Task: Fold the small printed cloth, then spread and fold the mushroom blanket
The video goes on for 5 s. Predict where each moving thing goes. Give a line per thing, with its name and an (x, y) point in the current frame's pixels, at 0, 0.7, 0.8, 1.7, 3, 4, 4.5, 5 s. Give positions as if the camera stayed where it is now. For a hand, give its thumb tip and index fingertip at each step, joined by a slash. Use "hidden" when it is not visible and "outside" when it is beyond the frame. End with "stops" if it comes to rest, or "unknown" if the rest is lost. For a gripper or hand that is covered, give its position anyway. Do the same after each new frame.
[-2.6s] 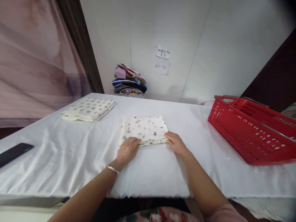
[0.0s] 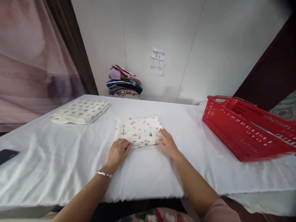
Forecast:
left hand: (131, 144)/(131, 146) (126, 144)/(127, 140) (127, 141)/(127, 137) (133, 142)/(132, 137) (132, 124)/(128, 120) (131, 126)/(127, 121) (131, 125)/(127, 121) (134, 140)/(132, 134)
right hand: (159, 140)/(158, 131) (158, 145)/(155, 137) (158, 146)/(155, 137) (142, 139)/(143, 132) (149, 127)/(151, 122) (135, 128)/(137, 122) (154, 134)/(156, 128) (154, 134)/(156, 128)

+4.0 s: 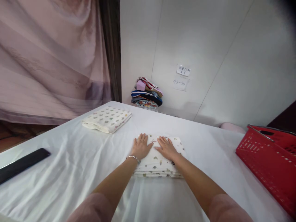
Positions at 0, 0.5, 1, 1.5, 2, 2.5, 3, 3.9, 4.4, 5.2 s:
small white printed cloth: (158, 155) (159, 155) (160, 154) (161, 155) (162, 158) (162, 157) (162, 156) (162, 156) (162, 156) (164, 158)
left hand: (152, 143)/(148, 136) (152, 142)/(148, 135) (155, 164)/(152, 154) (156, 163)/(152, 153) (154, 166)/(154, 162) (161, 171)/(160, 170) (161, 173)/(164, 171) (163, 172)/(163, 173) (161, 173)/(160, 173) (141, 175)/(144, 170)
right hand: (156, 147)/(158, 139) (176, 160)/(178, 152) (177, 160)/(179, 152) (165, 171)/(164, 159) (171, 172)/(166, 165) (172, 170)/(167, 168) (172, 170)/(167, 168) (170, 174)/(165, 169) stops

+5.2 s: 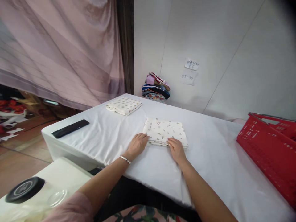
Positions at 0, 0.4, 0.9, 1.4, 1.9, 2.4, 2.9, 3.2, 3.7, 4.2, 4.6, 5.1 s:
left hand: (147, 140)/(150, 138) (147, 140)/(151, 139) (158, 141)/(159, 140) (158, 140)/(159, 140) (157, 141)/(159, 140) (156, 142)/(160, 140) (154, 142)/(158, 138) (154, 143)/(157, 140) (154, 140)/(153, 143) (156, 133)/(155, 128) (156, 135)/(155, 129) (159, 127)/(156, 121)
right hand: (170, 144)/(166, 142) (171, 143)/(166, 142) (169, 143)/(165, 141) (194, 143)/(191, 141) (186, 143)/(187, 145) (188, 144)/(187, 146) (184, 142)/(185, 144) (185, 147)/(186, 142) (181, 143)/(182, 135) (171, 146)/(172, 140) (172, 130)/(175, 124) (173, 131)/(177, 127)

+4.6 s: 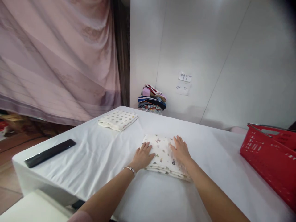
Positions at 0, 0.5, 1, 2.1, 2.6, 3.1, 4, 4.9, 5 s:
left hand: (154, 154)/(152, 146) (157, 143)/(153, 137) (155, 143)/(152, 137) (138, 165)/(139, 156) (138, 166)/(140, 157) (137, 166)/(137, 164) (142, 153)/(140, 152) (139, 172)/(137, 160) (140, 176)/(143, 160)
right hand: (171, 147)/(174, 139) (173, 147)/(176, 142) (173, 147)/(176, 142) (144, 164)/(141, 159) (145, 163)/(141, 159) (144, 164)/(140, 161) (167, 174)/(163, 159) (190, 177)/(181, 166) (191, 176)/(182, 166)

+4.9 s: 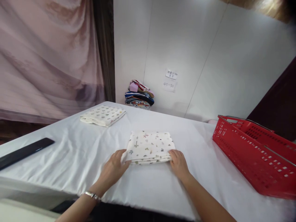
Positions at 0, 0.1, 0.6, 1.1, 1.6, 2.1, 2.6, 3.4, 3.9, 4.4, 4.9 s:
small white printed cloth: (150, 147) (150, 147) (151, 146) (152, 145) (162, 146) (155, 158) (155, 160) (154, 159) (154, 159) (152, 159) (152, 158)
left hand: (129, 161)/(127, 152) (130, 165)/(133, 151) (130, 165)/(142, 153) (134, 159)/(144, 150) (138, 136)/(136, 122) (141, 136)/(138, 135) (139, 136)/(137, 135) (139, 136)/(138, 137) stops
right hand: (175, 160)/(168, 153) (175, 160)/(168, 153) (177, 156)/(170, 148) (176, 150)/(172, 142) (190, 130)/(193, 122) (170, 134)/(170, 132) (173, 134)/(171, 136) (171, 136)/(172, 137) (169, 136)/(171, 137) (162, 144)/(164, 137) (157, 145)/(161, 137)

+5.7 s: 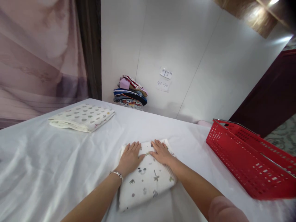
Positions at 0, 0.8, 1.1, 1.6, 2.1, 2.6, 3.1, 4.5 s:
small white printed cloth: (147, 170) (148, 169) (149, 167) (149, 167) (161, 168) stops
left hand: (144, 155)/(142, 145) (143, 154)/(141, 145) (143, 154)/(141, 145) (144, 153)/(141, 145) (147, 163)/(143, 156) (145, 164)/(143, 156) (147, 162)/(146, 152) (146, 160)/(147, 151)
right hand: (150, 152)/(153, 142) (166, 152)/(167, 142) (166, 152)/(167, 144) (177, 169)/(177, 157) (183, 151)/(182, 143) (151, 153)/(151, 144) (145, 152)/(147, 143) (150, 162)/(151, 151)

